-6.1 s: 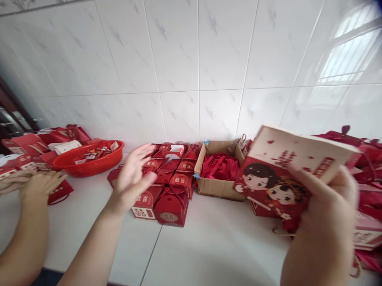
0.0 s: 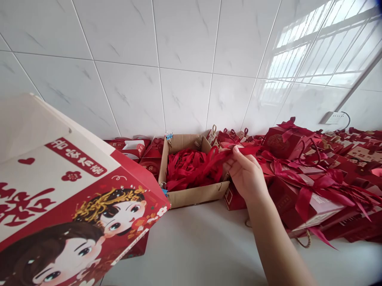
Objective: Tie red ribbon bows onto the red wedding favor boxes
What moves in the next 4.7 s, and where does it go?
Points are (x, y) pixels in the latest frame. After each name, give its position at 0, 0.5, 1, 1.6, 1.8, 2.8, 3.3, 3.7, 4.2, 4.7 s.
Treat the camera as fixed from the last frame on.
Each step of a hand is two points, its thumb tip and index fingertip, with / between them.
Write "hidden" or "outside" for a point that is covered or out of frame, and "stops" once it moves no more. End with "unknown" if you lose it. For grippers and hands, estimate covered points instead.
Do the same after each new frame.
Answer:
wedding favor box with cartoon couple: hidden hidden (194, 213) (233, 242) stops
red strap with flower-shaped end: (222, 156) (242, 156) (304, 153) (279, 156) (274, 158) hidden hidden hidden hidden hidden
gold handle strap with brass fastener: hidden hidden hidden hidden hidden hidden hidden (205, 142) (256, 177) (240, 183)
right hand: (235, 147)/(232, 151) (263, 144)/(257, 148) (312, 147)/(308, 159) (285, 150)/(285, 156) (280, 150)/(275, 159) (169, 155)/(171, 157) (188, 127)/(192, 124) (198, 132)/(202, 132) (268, 171)/(259, 153) (249, 199)/(248, 195)

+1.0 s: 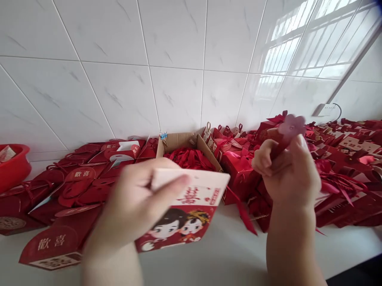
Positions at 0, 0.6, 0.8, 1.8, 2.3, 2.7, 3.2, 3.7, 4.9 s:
wedding favor box with cartoon couple: (182, 208) (224, 235) stops
cardboard box of red ribbons: (188, 157) (189, 163) (187, 169) (187, 176) (188, 174) (185, 173) (185, 161) stops
red strap with flower-shaped end: (281, 145) (261, 149) (257, 151) hidden hidden hidden hidden hidden hidden
gold handle strap with brass fastener: hidden hidden hidden hidden hidden (191, 139) (233, 169) (217, 175) (228, 212)
left hand: (197, 186)/(191, 198) (198, 188)/(194, 190) (195, 198)/(192, 204) (193, 224)/(198, 216) (190, 222)/(196, 219) (188, 218)/(197, 218) (187, 174)/(191, 171) (196, 185)/(195, 187) (216, 217)/(233, 212)
right hand: (287, 139)/(284, 150) (266, 143)/(267, 149) (261, 143)/(258, 152) (162, 154)/(164, 156) (174, 125)/(179, 122) (183, 129)/(188, 129) (244, 162)/(235, 146) (227, 190)/(223, 186) (224, 222)/(226, 216)

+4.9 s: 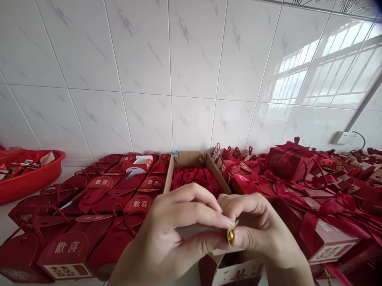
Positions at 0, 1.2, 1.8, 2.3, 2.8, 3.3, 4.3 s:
wedding favor box with cartoon couple: (232, 269) (232, 269) (232, 269) (232, 269) (232, 269) (227, 255) (218, 223)
gold handle strap with brass fastener: (234, 230) (236, 222) (234, 210) (236, 211) (245, 196) (279, 190) (250, 179)
left hand: (223, 236)/(238, 230) (218, 218)/(235, 217) (214, 205)/(228, 208) (218, 208)/(224, 215) (223, 208)/(226, 186) (215, 230)/(229, 213) (201, 184)/(204, 185)
right hand: (230, 241)/(231, 233) (233, 229)/(234, 225) (229, 219)/(232, 216) (229, 218)/(234, 216) (245, 202)/(248, 202) (289, 183)/(290, 185) (242, 177)/(243, 181)

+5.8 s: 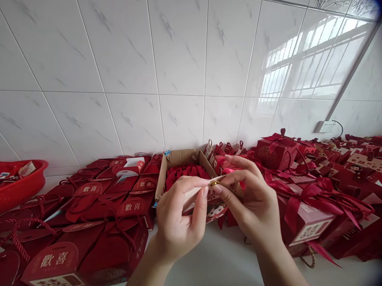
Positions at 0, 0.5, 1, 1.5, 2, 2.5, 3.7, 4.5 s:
wedding favor box with cartoon couple: (206, 203) (205, 205) (213, 220) (192, 204) (224, 218) (229, 219) (220, 222) (212, 209)
gold handle strap with brass fastener: (227, 183) (229, 189) (239, 207) (209, 186) (259, 185) (268, 214) (259, 212) (263, 223)
left hand: (203, 193)/(207, 183) (208, 201)/(211, 192) (224, 217)/(216, 202) (186, 181)/(174, 173) (222, 218)/(227, 213) (227, 225)/(231, 229) (222, 225)/(223, 219) (219, 221)/(224, 222)
right hand: (218, 186)/(224, 182) (219, 197)/(225, 191) (225, 213)/(232, 213) (218, 199)/(221, 192) (267, 172)/(289, 162) (244, 206)/(247, 200) (238, 209)/(240, 205) (241, 234)/(238, 212)

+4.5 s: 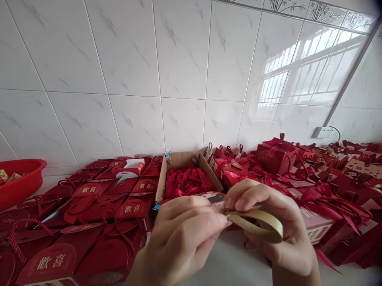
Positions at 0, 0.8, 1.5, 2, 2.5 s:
wedding favor box with cartoon couple: (216, 211) (210, 218) (207, 211) (208, 213) (208, 222)
gold handle strap with brass fastener: (266, 225) (277, 264) (261, 219) (265, 227) (236, 192)
left hand: (222, 223)/(227, 224) (239, 235)/(239, 225) (222, 222)/(228, 221) (220, 221)/(221, 226) (209, 205)/(207, 221)
right hand: (245, 236)/(241, 214) (250, 252)/(245, 247) (223, 238)/(223, 218) (219, 236)/(225, 220) (213, 212)/(214, 206)

